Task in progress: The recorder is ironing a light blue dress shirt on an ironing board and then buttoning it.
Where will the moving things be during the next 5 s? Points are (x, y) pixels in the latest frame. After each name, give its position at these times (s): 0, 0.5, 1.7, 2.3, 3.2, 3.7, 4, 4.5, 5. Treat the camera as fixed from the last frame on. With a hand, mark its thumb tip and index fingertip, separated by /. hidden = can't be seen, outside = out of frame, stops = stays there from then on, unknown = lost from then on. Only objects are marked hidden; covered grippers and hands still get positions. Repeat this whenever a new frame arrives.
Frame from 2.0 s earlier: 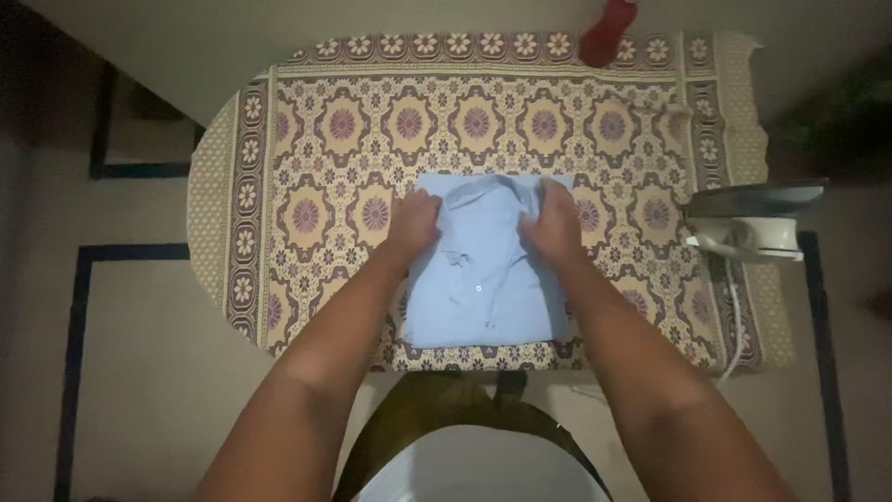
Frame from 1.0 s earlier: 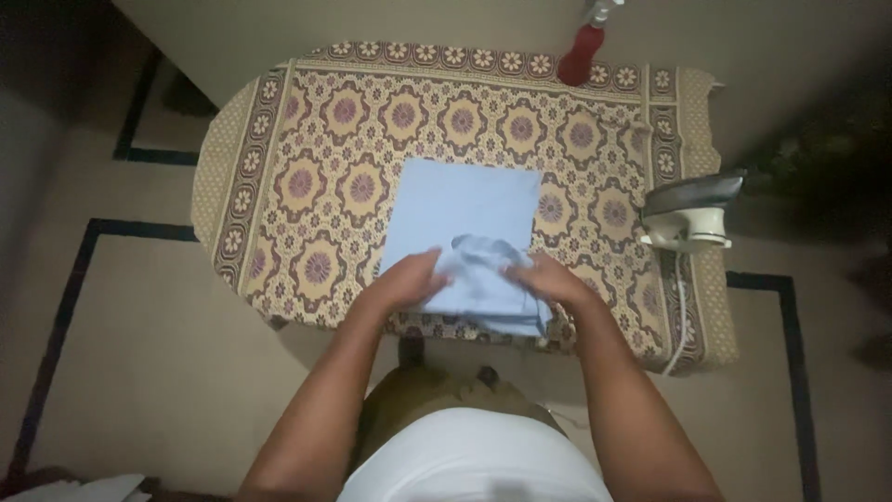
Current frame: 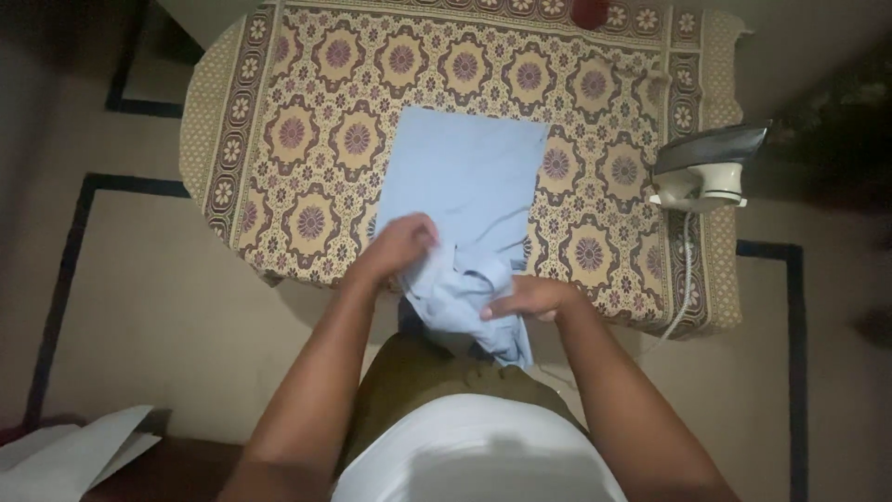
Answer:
light blue dress shirt: (460, 234) (465, 229) (477, 177) (473, 174) (462, 177) (455, 179) (456, 175) (443, 169) (462, 184)
left hand: (439, 252)/(443, 253) (430, 260)/(438, 238) (457, 153)/(451, 132) (460, 238)/(457, 239) (406, 183)/(409, 177) (385, 244)/(368, 202) (459, 255)/(432, 251) (535, 248)/(553, 245) (460, 259)/(466, 241)
right hand: (486, 316)/(468, 298) (463, 337)/(453, 335) (459, 311)/(450, 310) (457, 308)/(448, 304) (456, 309)/(446, 306) (466, 311)/(454, 304) (463, 313)/(453, 308) (474, 320)/(456, 307) (484, 281)/(474, 264)

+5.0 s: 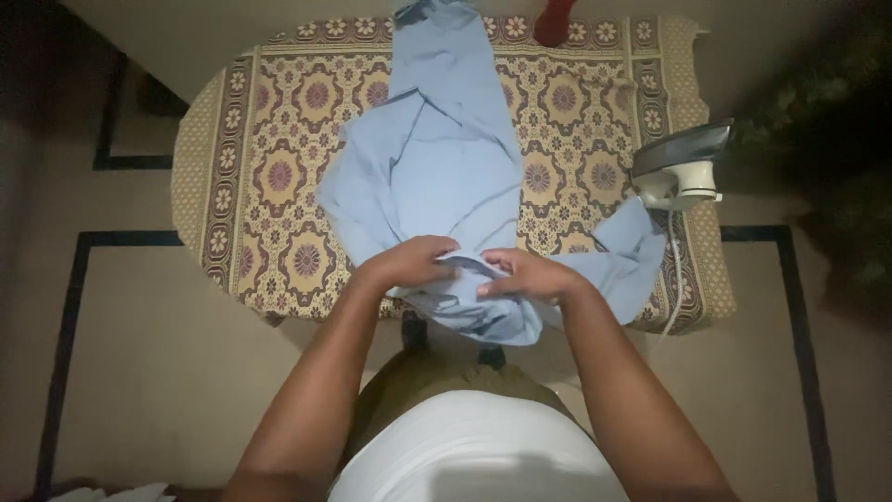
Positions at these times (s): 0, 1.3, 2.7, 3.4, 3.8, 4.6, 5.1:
light blue dress shirt: (449, 202) (439, 214) (291, 376) (439, 373) (428, 340) (341, 340) (344, 354)
left hand: (455, 275)/(458, 256) (427, 285)/(407, 263) (144, 379)/(142, 337) (333, 413)/(343, 373) (341, 381)/(355, 354) (290, 359)/(274, 352) (257, 375)/(256, 349)
right hand: (480, 294)/(469, 278) (529, 238)/(519, 219) (421, 337)/(409, 308) (559, 306)/(564, 285) (523, 288)/(518, 271) (389, 286)/(400, 293) (427, 294)/(434, 289)

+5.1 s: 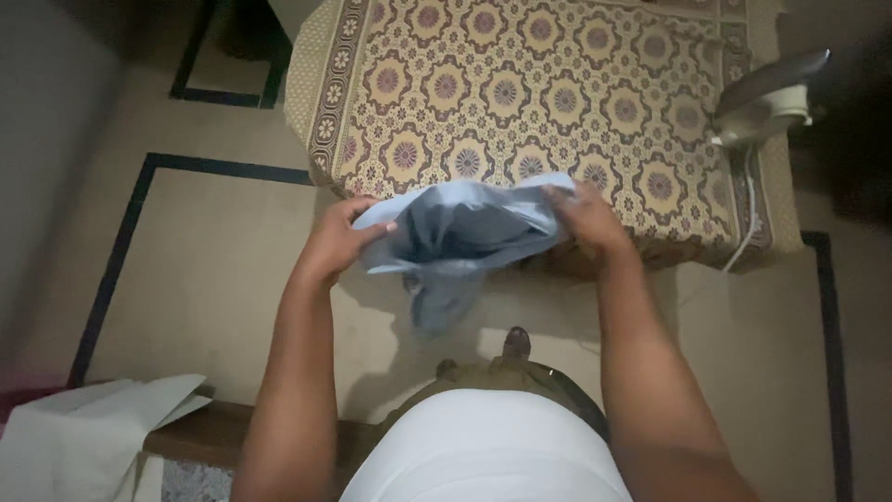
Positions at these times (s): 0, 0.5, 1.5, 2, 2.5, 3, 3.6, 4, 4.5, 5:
light blue dress shirt: (463, 234) (487, 223) (546, 178) (533, 196) (543, 188) (545, 201) (547, 200) (531, 202) stops
white electric iron: (767, 102) (767, 102) (767, 102) (767, 102) (767, 102) (786, 83) (676, 109) (626, 95) (563, 84) (505, 81)
left hand: (394, 229)/(389, 212) (387, 207)/(389, 200) (470, 70)/(465, 61) (478, 110)/(472, 112) (507, 93)/(492, 73) (581, 168)/(569, 127) (562, 150)/(550, 112) (469, 147)/(419, 115) (462, 177)/(410, 122) (464, 173)/(409, 118)
right hand: (548, 190)/(545, 196) (607, 181)/(604, 170) (678, 105)/(673, 106) (632, 146)/(641, 149) (689, 165)/(706, 174) (771, 110)/(778, 118) (660, 131)/(651, 117) (610, 120)/(600, 102) (550, 109)/(548, 96) (489, 102)/(494, 95)

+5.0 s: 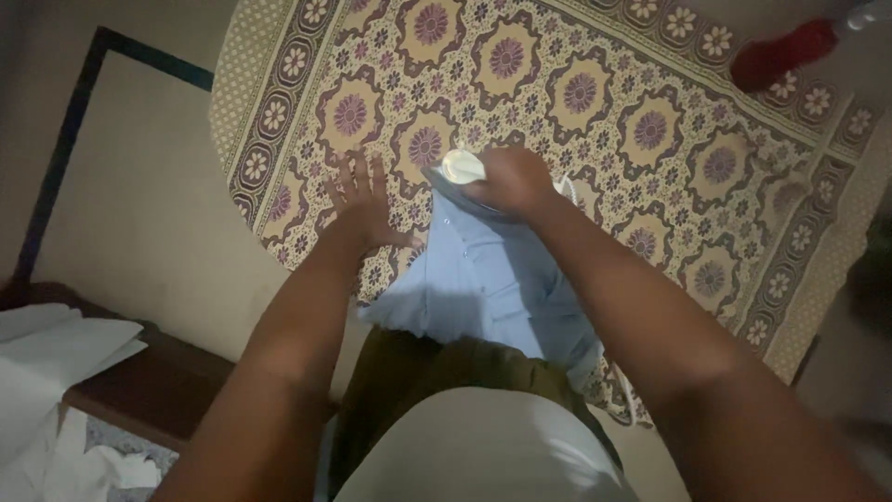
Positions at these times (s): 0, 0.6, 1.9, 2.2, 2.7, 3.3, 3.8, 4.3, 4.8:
white electric iron: (485, 185) (478, 180) (654, 268) (630, 257) (579, 232) (502, 200) (484, 192) (480, 176) (472, 176)
left hand: (418, 251)/(372, 157) (420, 247)/(373, 153) (528, 261)/(515, 203) (521, 256)/(514, 201) (468, 224)/(456, 170) (404, 250)/(378, 153) stops
right hand: (464, 193)/(476, 176) (463, 181)/(482, 163) (622, 262)/(625, 242) (603, 254)/(609, 237) (560, 233)/(569, 218) (495, 207)/(511, 191) (472, 196)/(486, 184) (460, 182)/(489, 173) (460, 180)/(477, 170)

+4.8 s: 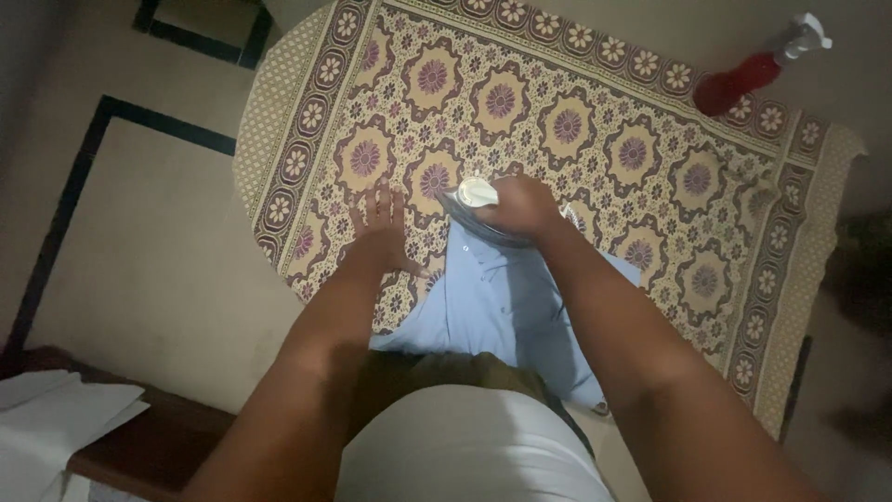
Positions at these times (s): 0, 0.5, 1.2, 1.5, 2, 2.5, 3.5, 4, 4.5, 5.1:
white electric iron: (496, 209) (502, 212) (507, 223) (520, 223) (493, 209) (486, 204) (507, 212) (521, 214) (559, 231) (608, 253)
left hand: (424, 277)/(392, 189) (423, 276)/(395, 190) (426, 274)/(395, 186) (427, 277)/(395, 186) (426, 278)/(394, 187) (423, 277)/(393, 188) (427, 274)/(396, 185) (425, 269)/(396, 181) (424, 264)/(396, 181) (533, 253)/(517, 216)
right hand: (477, 214)/(491, 203) (484, 217)/(496, 204) (497, 236)/(509, 218) (505, 234)/(516, 220) (474, 214)/(486, 205) (466, 208)/(487, 197) (491, 214)/(504, 204) (501, 219)/(520, 207) (540, 235)/(558, 224) (595, 258)/(609, 246)

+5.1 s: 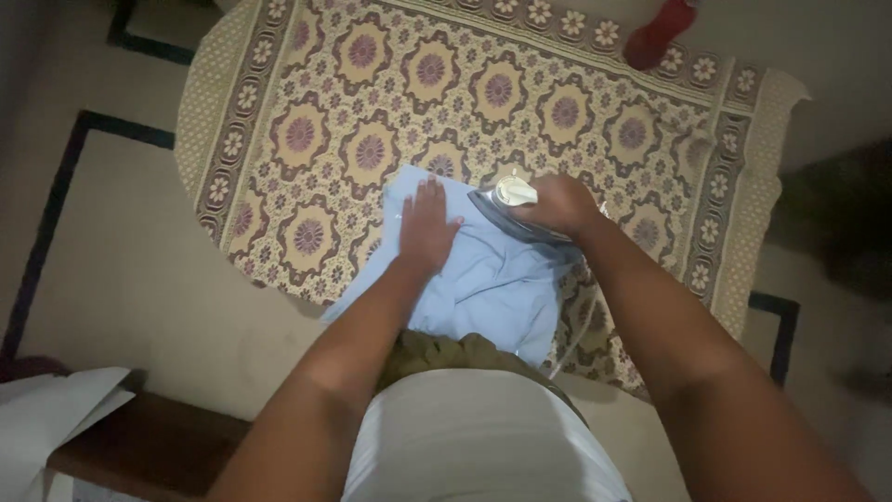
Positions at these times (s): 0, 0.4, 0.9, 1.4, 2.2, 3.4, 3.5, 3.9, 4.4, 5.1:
light blue dress shirt: (463, 275) (463, 275) (463, 275) (463, 275) (463, 275) (463, 275) (463, 275) (455, 272) (458, 272) (377, 278)
white electric iron: (527, 209) (570, 227) (588, 234) (535, 212) (549, 227) (418, 169) (432, 175) (540, 228) (645, 244) (603, 264)
left hand: (459, 219)/(440, 183) (469, 230)/(440, 186) (452, 224)/(428, 181) (377, 225)/(334, 196) (379, 220)/(343, 190) (380, 224)/(343, 193) (381, 221)/(344, 188) (368, 197)/(357, 193) (406, 196)/(403, 191) (305, 254)/(328, 256)
right hand: (512, 214)/(529, 203) (542, 228)/(556, 219) (560, 235)/(575, 224) (510, 218)/(528, 204) (538, 227)/(552, 218) (406, 183)/(422, 168) (423, 186)/(437, 166) (521, 229)/(537, 217) (615, 223)/(660, 203) (327, 249)/(322, 246)

